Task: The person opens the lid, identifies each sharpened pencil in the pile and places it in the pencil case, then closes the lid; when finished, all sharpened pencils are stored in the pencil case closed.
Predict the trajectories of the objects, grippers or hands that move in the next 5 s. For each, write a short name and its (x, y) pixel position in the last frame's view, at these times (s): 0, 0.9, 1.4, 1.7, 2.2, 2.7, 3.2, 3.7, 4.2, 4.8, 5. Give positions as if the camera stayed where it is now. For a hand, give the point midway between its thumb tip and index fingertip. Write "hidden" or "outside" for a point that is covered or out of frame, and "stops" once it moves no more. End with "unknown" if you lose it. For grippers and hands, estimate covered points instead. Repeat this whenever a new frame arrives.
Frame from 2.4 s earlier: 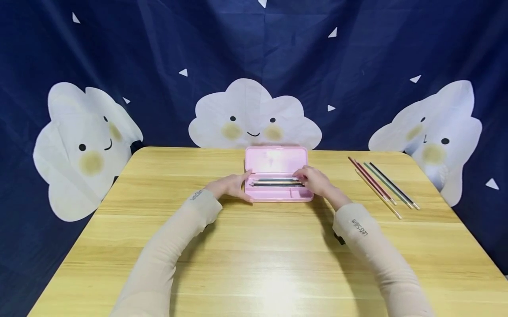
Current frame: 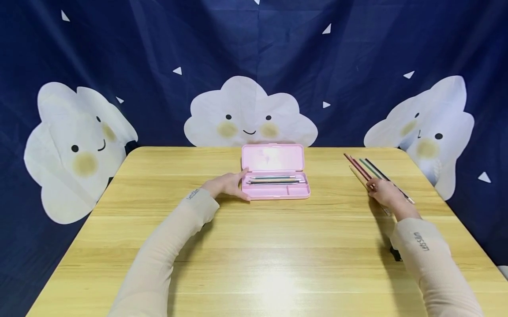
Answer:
yellow pencil: (370, 188) (342, 178) (323, 176) (302, 176) (282, 176) (274, 177) stops
right hand: (369, 190) (346, 181) (325, 177) (307, 176) (287, 176) (279, 176) (277, 176) (291, 176) (321, 175) (351, 178) (361, 179)

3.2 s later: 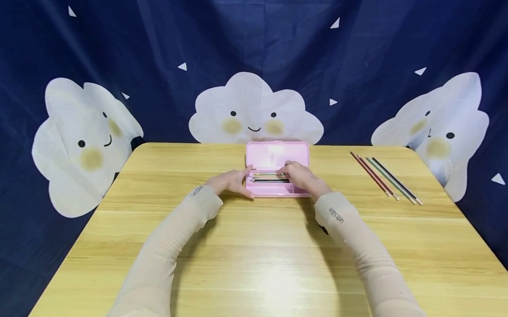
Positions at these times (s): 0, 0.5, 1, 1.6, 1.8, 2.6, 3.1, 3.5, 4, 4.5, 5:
red pencil: (374, 175) (374, 175) (374, 175) (374, 175) (374, 175) (374, 175) (374, 177) (366, 175) (356, 173) (332, 175) (299, 175)
right hand: (281, 174) (296, 174) (326, 174) (357, 178) (368, 179) (382, 183) (383, 187) unknown

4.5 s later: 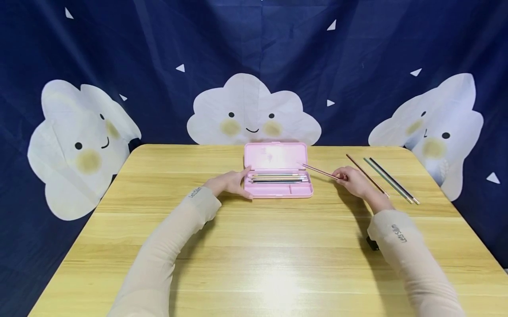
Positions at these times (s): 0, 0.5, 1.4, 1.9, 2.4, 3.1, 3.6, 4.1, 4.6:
pink pencil case: (277, 171) (277, 171) (277, 171) (277, 171) (277, 171) (277, 172) (278, 176) (279, 182) (279, 185)
red pencil: (330, 175) (297, 175) (278, 177) (279, 177) (280, 179) (280, 179) (280, 179) (280, 179) hidden
right hand: (335, 179) (310, 176) (286, 176) (289, 177) (305, 171) (306, 162) (313, 159) (311, 170) (309, 182)

